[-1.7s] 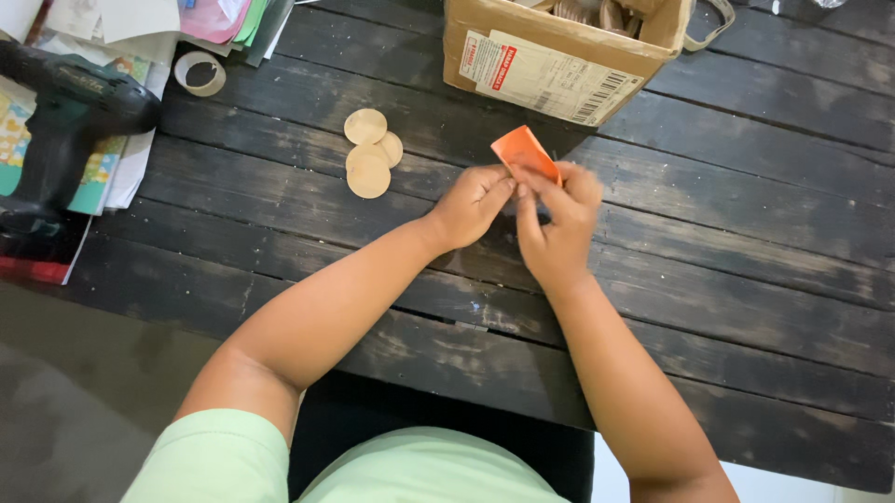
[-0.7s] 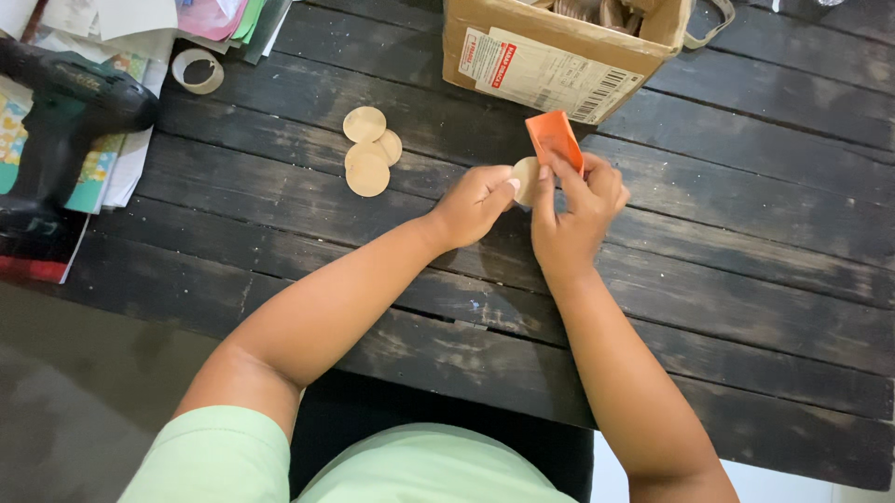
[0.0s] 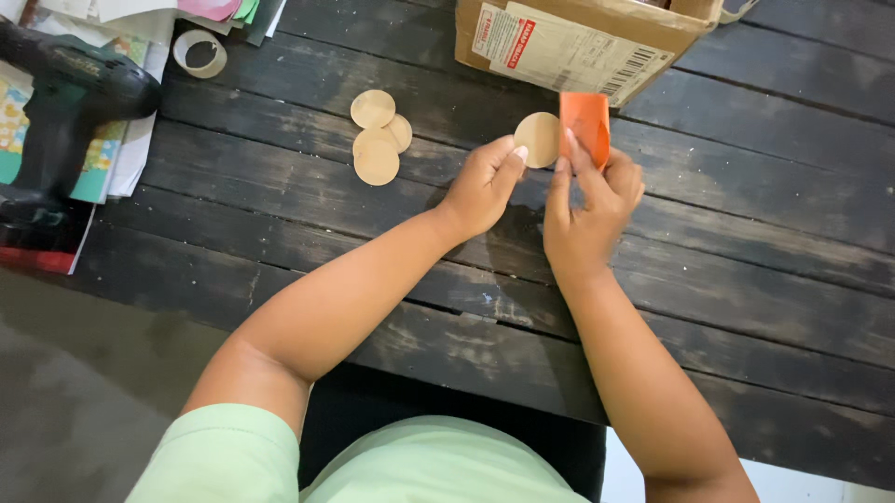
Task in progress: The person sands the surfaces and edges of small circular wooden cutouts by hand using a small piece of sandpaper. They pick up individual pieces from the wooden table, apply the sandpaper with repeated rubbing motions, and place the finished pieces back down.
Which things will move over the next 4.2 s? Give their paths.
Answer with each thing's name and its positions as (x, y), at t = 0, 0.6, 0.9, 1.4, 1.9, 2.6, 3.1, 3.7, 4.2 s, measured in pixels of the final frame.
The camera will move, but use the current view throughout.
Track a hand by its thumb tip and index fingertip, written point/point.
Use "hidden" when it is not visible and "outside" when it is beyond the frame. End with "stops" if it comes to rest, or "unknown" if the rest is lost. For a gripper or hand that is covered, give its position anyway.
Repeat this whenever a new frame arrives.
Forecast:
orange sandpaper: (585, 129) (545, 134) (563, 120) (533, 125) (534, 123) (571, 105) (580, 110) (591, 127) (550, 134)
round wooden disc: (540, 140) (522, 121) (528, 123) (508, 117) (506, 115) (525, 123) (535, 132) (542, 146) hidden
left hand: (520, 149)/(519, 177) (514, 139)/(511, 167) (515, 137)/(513, 169) (504, 133)/(504, 163) (506, 130)/(507, 162) (511, 134)/(510, 167) (517, 141)/(509, 173) (521, 154)/(520, 179) (534, 150)/(541, 181)
right hand: (564, 161)/(563, 135) (525, 175)/(525, 149) (525, 177)/(542, 130) (492, 199)/(514, 141) (496, 192)/(514, 138) (522, 174)/(551, 121) (563, 158)/(565, 125) (550, 160)/(608, 124) (539, 163)/(547, 160)

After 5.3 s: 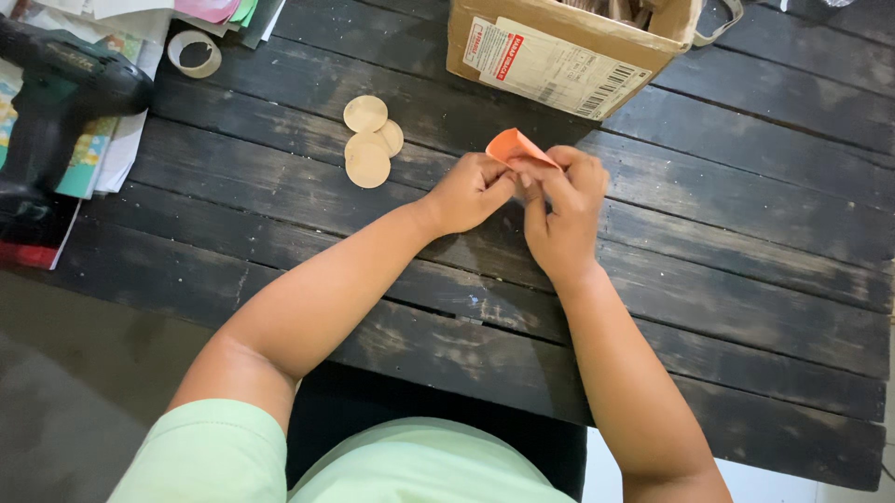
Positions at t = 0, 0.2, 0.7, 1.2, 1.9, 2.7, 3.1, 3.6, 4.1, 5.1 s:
orange sandpaper: (519, 149) (541, 137) (547, 138) (519, 146) (555, 135) (532, 143) (529, 143) (535, 141) (557, 137) (566, 139)
round wooden disc: hidden (524, 175) (523, 174) (524, 174) (526, 173) hidden hidden hidden (527, 172) (521, 147)
left hand: (515, 174)/(495, 200) (510, 174)/(503, 194) (513, 172)/(502, 195) (517, 169)/(518, 196) (507, 176)/(518, 189) (523, 174)/(517, 199) (513, 174)/(518, 198) (525, 170)/(516, 198) (507, 172)/(510, 192) (501, 159)/(503, 183)
right hand: (530, 171)/(515, 170) (549, 163)/(538, 162) (539, 163)/(535, 159) (528, 168)/(519, 172) (546, 159)/(543, 157) (530, 167)/(524, 173) (527, 168)/(520, 167) (530, 166)/(523, 164) (549, 160)/(542, 157) (549, 167)/(549, 146)

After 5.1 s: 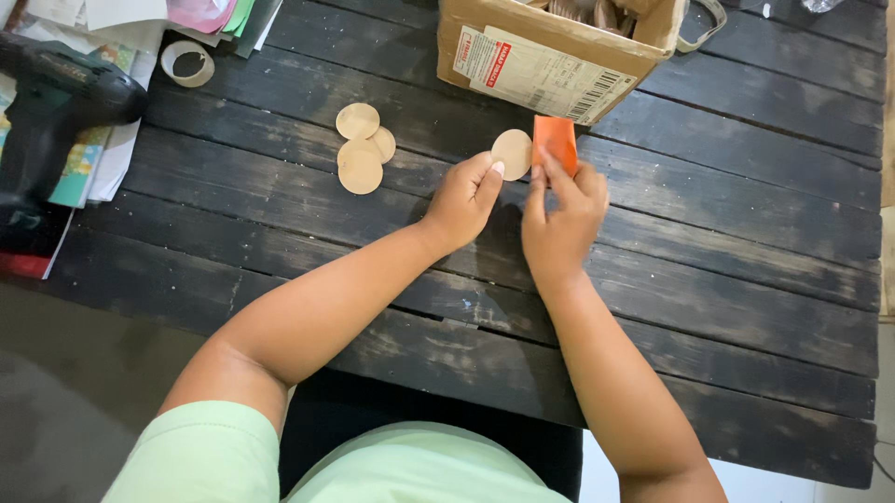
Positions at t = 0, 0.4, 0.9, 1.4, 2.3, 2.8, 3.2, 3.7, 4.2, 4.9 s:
orange sandpaper: (555, 145) (542, 150) (545, 149) (550, 148) (543, 149) (533, 150) (524, 154) stops
left hand: (493, 165)/(495, 189) (494, 163)/(489, 189) (489, 157)/(489, 186) (494, 160)/(492, 186) (494, 169)/(502, 187) (498, 166)/(503, 192) (505, 168)/(515, 187) (505, 176)/(520, 187) (510, 181)/(513, 198) (506, 183)/(515, 200)
right hand: (540, 173)/(538, 152) (528, 177)/(525, 159) (534, 176)/(528, 155) (536, 177)/(534, 156) (534, 181)/(526, 160) (528, 183)/(521, 168) (512, 182)/(505, 170) (518, 183)/(511, 173) (522, 180)/(514, 174) (522, 183)/(518, 176)

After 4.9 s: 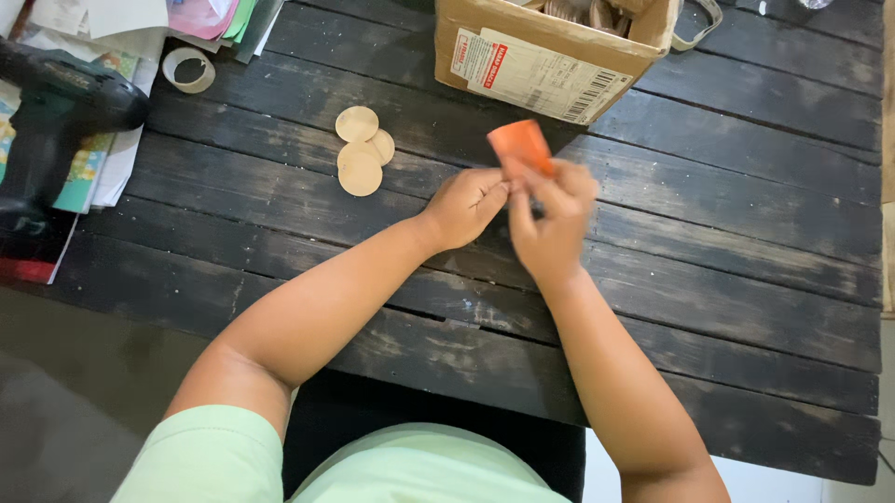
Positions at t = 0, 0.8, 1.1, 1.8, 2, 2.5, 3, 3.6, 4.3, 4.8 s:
orange sandpaper: (520, 148) (546, 141) (543, 144) (518, 151) (529, 146) (550, 138) (546, 140) (545, 140) (511, 150) (513, 130)
round wooden disc: hidden (515, 176) (511, 165) (494, 143) (499, 141) (511, 153) (511, 155) (517, 166) (489, 149) (485, 138)
left hand: (504, 183)/(514, 200) (499, 180)/(502, 197) (492, 168)/(495, 190) (492, 153)/(491, 179) (488, 154)/(483, 180) (495, 159)/(495, 185) (493, 163)/(497, 188) (500, 171)/(511, 189) (492, 158)/(500, 179) (480, 146)/(475, 174)
right hand: (520, 183)/(515, 176) (534, 171)/(530, 152) (534, 173)/(528, 156) (502, 189)/(501, 163) (513, 187)/(514, 161) (526, 185)/(533, 148) (527, 186)/(529, 153) (531, 187)/(526, 152) (508, 196)/(498, 173) (493, 202)/(500, 148)

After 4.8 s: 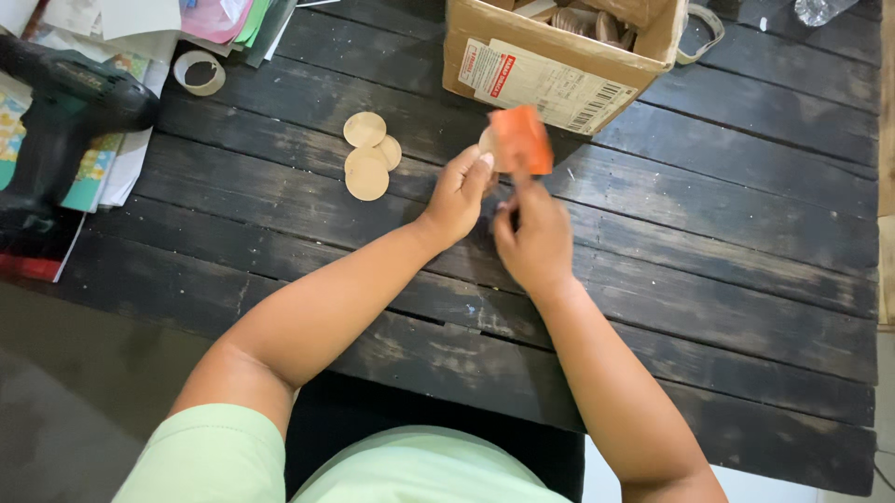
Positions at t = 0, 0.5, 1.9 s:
orange sandpaper: (520, 140) (540, 135) (541, 136)
round wooden disc: (492, 147) (505, 150) (509, 157)
right hand: (499, 209)/(507, 158) (509, 205)/(527, 148) (500, 210)/(516, 156)

